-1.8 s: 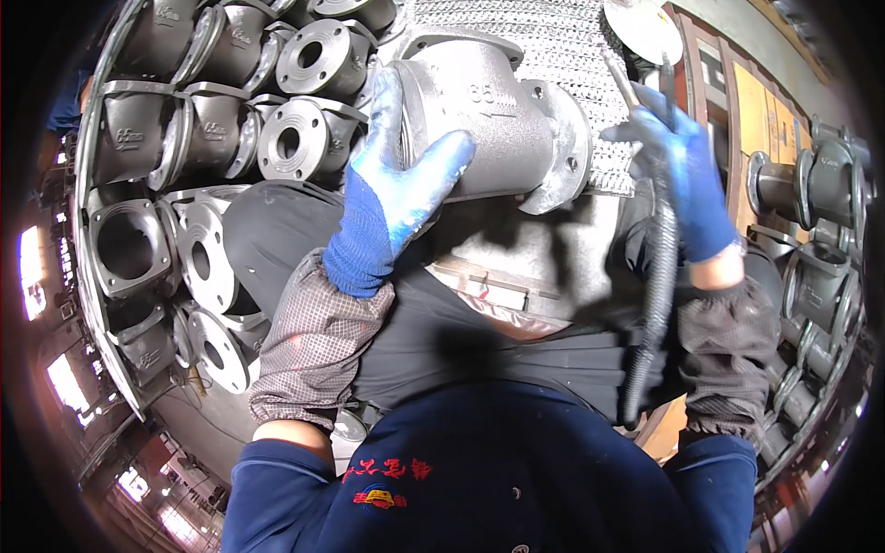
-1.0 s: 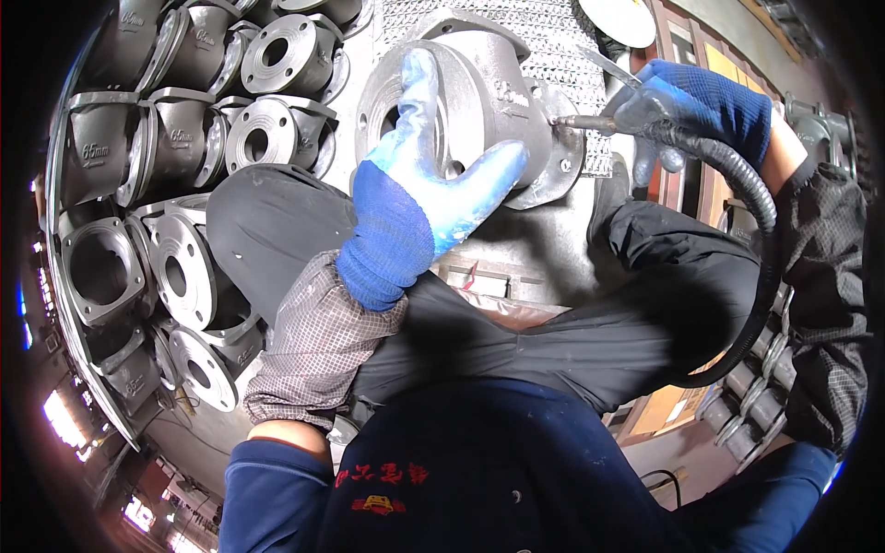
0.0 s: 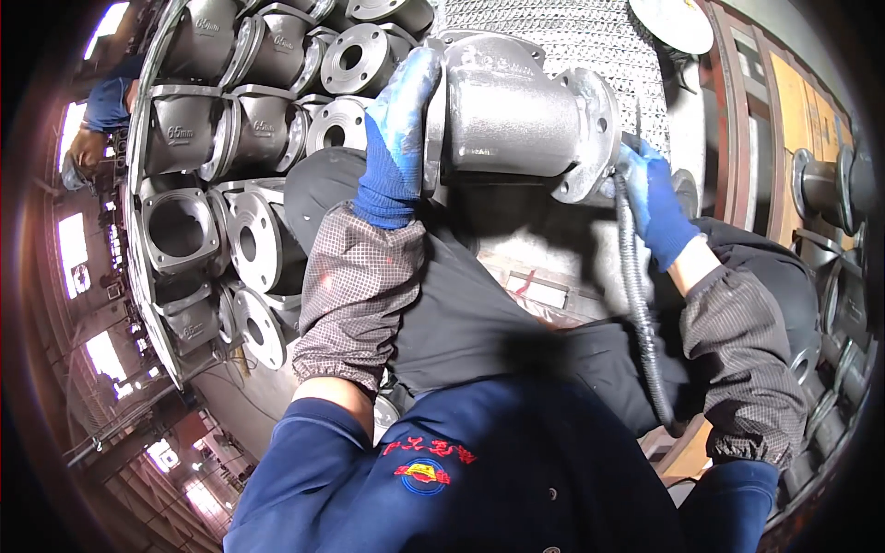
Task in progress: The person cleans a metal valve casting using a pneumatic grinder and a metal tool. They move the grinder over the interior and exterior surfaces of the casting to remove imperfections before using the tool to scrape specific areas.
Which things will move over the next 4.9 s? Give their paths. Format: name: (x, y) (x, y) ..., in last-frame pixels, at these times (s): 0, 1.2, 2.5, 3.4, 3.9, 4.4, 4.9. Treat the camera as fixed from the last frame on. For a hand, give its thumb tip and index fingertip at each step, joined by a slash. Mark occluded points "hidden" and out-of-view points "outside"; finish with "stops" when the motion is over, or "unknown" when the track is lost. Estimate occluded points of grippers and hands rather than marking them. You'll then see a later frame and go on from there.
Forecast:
gray flanged valve casting: (512, 119) (486, 91) (494, 104) (494, 106) (494, 105) (493, 107) (500, 107)
pneumatic grinder with hose: (622, 194) (601, 140) (477, 201) (475, 214) (501, 205) (470, 217) (463, 214)
flat metal scraping tool: (637, 127) (609, 65) (498, 144) (506, 157) (514, 145) (506, 160) (502, 157)
left hand: (440, 96)/(434, 56) (400, 69)/(398, 52) (389, 98)/(422, 88) stops
right hand: (613, 135)/(606, 132) (584, 75)/(569, 75) (463, 181)/(462, 162) (461, 197)/(464, 181) (490, 192)/(477, 172) (461, 205)/(464, 180) (452, 198)/(453, 182)

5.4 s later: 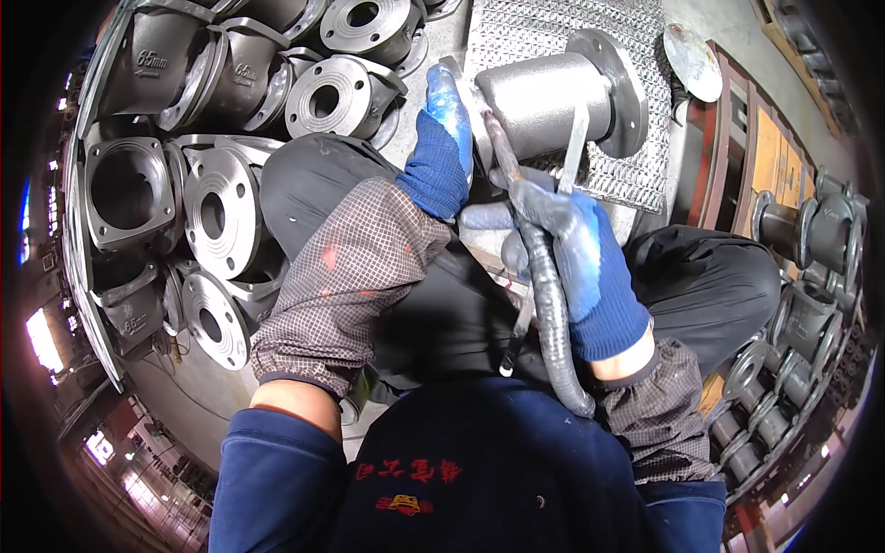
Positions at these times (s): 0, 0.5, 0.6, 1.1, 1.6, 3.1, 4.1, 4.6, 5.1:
pneumatic grinder with hose: (523, 202) (534, 193) (538, 208) (581, 222) (585, 194) (534, 206) (576, 157) (566, 163) (610, 186)
flat metal scraping tool: (574, 155) (572, 144) (582, 158) (602, 163) (592, 147) (557, 151) (568, 91) (558, 91) (613, 158)
left hand: (428, 60)/(480, 68) (454, 68)/(488, 71) (452, 66)/(485, 68) (440, 47)/(473, 54) (425, 44)/(468, 58) (426, 52)/(460, 55) (428, 50)/(464, 56) (433, 47)/(462, 54) (429, 62)/(460, 58)
right hand: (531, 180)/(499, 200) (531, 172)/(516, 193) (542, 190)/(518, 197) (582, 214)/(556, 200) (580, 187)/(557, 169) (534, 191)/(506, 181) (571, 158)/(561, 175) (559, 150)/(537, 164) (619, 179)/(583, 164)

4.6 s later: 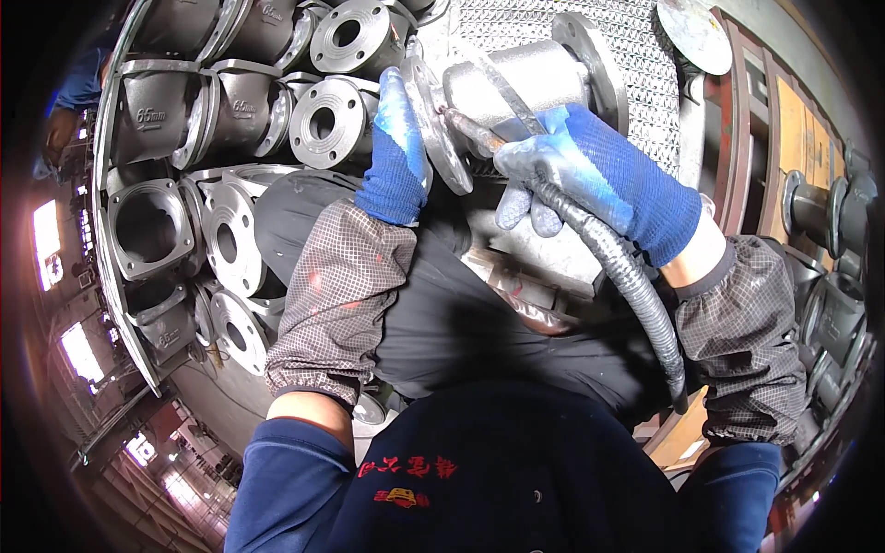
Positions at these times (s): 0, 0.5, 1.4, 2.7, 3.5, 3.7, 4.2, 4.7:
gray flanged valve casting: (514, 90) (512, 97) (523, 117) (455, 71) (481, 67) (504, 61) (559, 52) (595, 110)
pneumatic grinder with hose: (526, 169) (578, 188) (630, 166) (600, 106) (647, 122) (667, 116) (697, 89) (687, 104)
flat metal scraping tool: (505, 91) (579, 156) (616, 171) (626, 64) (686, 96) (704, 91) (740, 70) (716, 69)
left hand: (389, 66)/(428, 63) (386, 82)/(423, 69) (451, 80)/(450, 20) (345, 20)/(356, 2) (419, 36)/(406, 1) (480, 14)/(421, 2) (622, 134)/(638, 48) (506, 39)/(487, 20)
right hand: (510, 157)/(497, 173) (582, 181)/(550, 166) (620, 100)/(599, 99) (592, 75)/(582, 71) (645, 98)/(628, 88) (668, 83)/(642, 76) (697, 64)/(674, 50) (680, 74)/(664, 64)

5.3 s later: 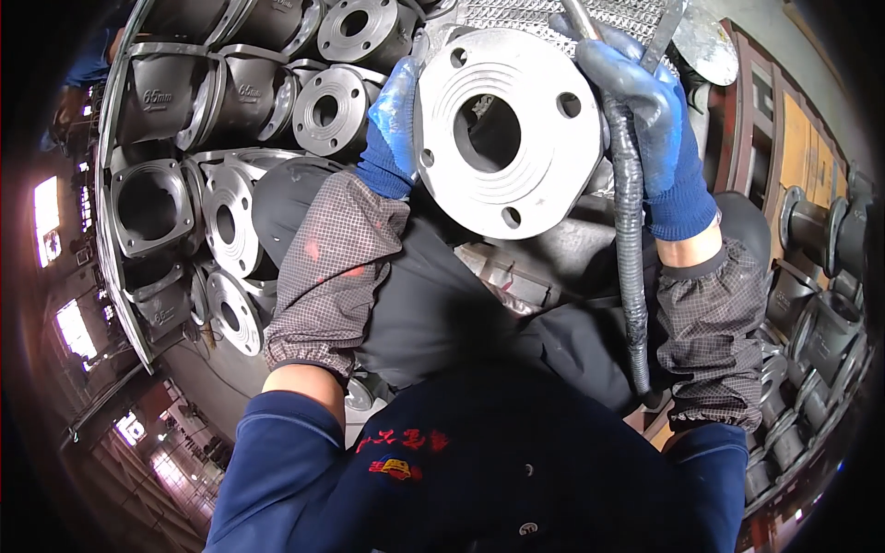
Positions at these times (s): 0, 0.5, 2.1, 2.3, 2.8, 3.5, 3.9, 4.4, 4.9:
gray flanged valve casting: (507, 135) (513, 130) (551, 81) (504, 76) (485, 76) (491, 81) (497, 83) (529, 100) (576, 127)
pneumatic grinder with hose: (608, 83) (616, 101) (685, 120) (672, 177) (632, 180) (651, 173) (679, 164) (615, 95) (660, 210)
flat metal scraping tool: (661, 39) (655, 58) (733, 91) (715, 150) (671, 153) (684, 132) (724, 136) (665, 74) (700, 144)
left hand: (406, 65)/(436, 45) (477, 84)/(462, 60) outside outside outside (436, 2)/outside (443, 3)/outside (509, 26)/(503, 7) (454, 77)/(462, 69)
right hand: (635, 75)/(583, 47) (604, 63)/(602, 52) (679, 80)/(661, 67) (678, 166)/(652, 133) (637, 176)/(610, 140) (663, 168)/(632, 154) (686, 168)/(655, 132) (603, 86)/(595, 68) (669, 150)/(673, 132)

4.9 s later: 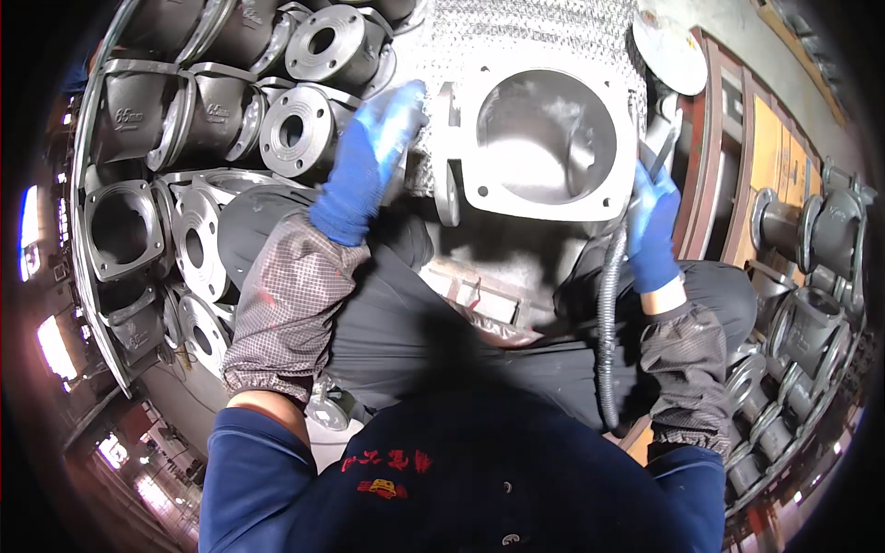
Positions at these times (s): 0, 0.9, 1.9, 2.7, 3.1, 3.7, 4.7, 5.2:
gray flanged valve casting: (532, 144) (538, 104) (490, 138) (493, 140) (489, 140) (487, 146) (495, 150) (497, 141)
pneumatic grinder with hose: (622, 221) (635, 136) (571, 77) (553, 48) (546, 48) (530, 82) (526, 110) (546, 59)
flat metal scraping tool: (662, 152) (673, 118) (555, 45) (540, 7) (526, 14) (493, 75) (485, 72) (512, 14)
left hand: (407, 100)/(417, 91) (441, 66)/(445, 48) (406, 106)/(414, 91) (412, 118)/(417, 93) (406, 120)/(413, 94) (395, 124)/(407, 92) (412, 117)/(424, 98) (410, 114)/(418, 96)
right hand: (630, 160)/(634, 141) (639, 116)/(630, 111) (573, 80)/(546, 69) (562, 46)/(538, 43) (555, 45)/(535, 46) (538, 77)/(551, 87) (526, 98)/(516, 88) (556, 59)/(539, 52)

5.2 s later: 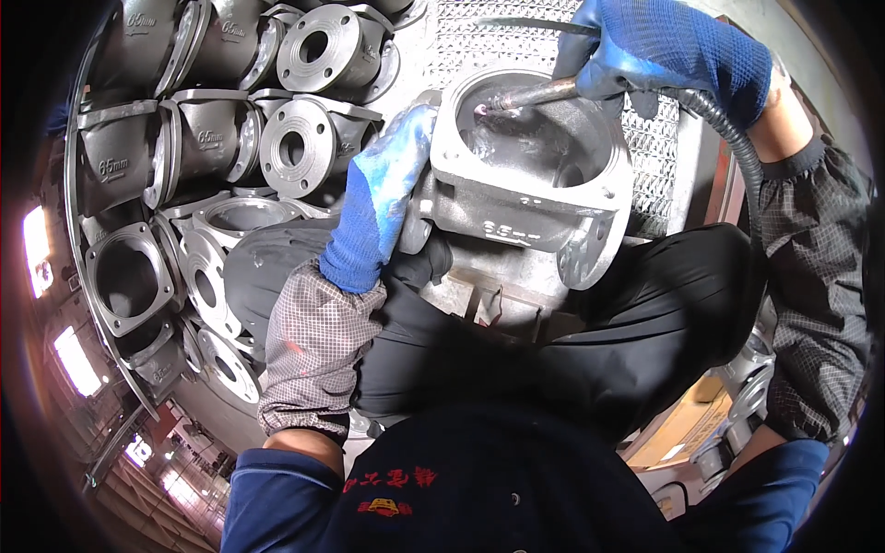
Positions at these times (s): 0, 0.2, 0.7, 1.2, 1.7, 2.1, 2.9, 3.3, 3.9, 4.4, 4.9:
gray flanged valve casting: (526, 171) (525, 169) (524, 170) (534, 174) (527, 172) (560, 185) (577, 203) (518, 182) (498, 173) (464, 148) (477, 132)
pneumatic grinder with hose: (588, 86) (595, 72) (591, 72) (620, 73) (602, 104) (711, 148) (683, 197) (648, 197) (633, 160) (628, 126) (357, 228)
flat metal scraping tool: (546, 25) (558, 8) (546, 16) (579, 17) (557, 64) (772, 121) (735, 176) (691, 141) (686, 128) (689, 94) (418, 198)
left hand: (424, 144)/(432, 117) (429, 143)/(439, 114) (427, 145)/(433, 121) (437, 143)/(443, 121) (436, 137)/(442, 112) (482, 147)/(458, 113) (516, 191)/(532, 159) (507, 226)/(468, 129) (407, 199)/(416, 171) (363, 146)/(371, 108) (306, 126)/(363, 66)
right hand: (602, 89)/(579, 73) (604, 73)/(587, 61) (606, 78)/(591, 67) (632, 74)/(620, 70) (612, 96)/(596, 94) (722, 149)/(703, 123) (688, 181)/(671, 161) (644, 155)/(632, 137) (633, 140)/(616, 130) (652, 97)/(616, 86) (369, 261)/(368, 201)

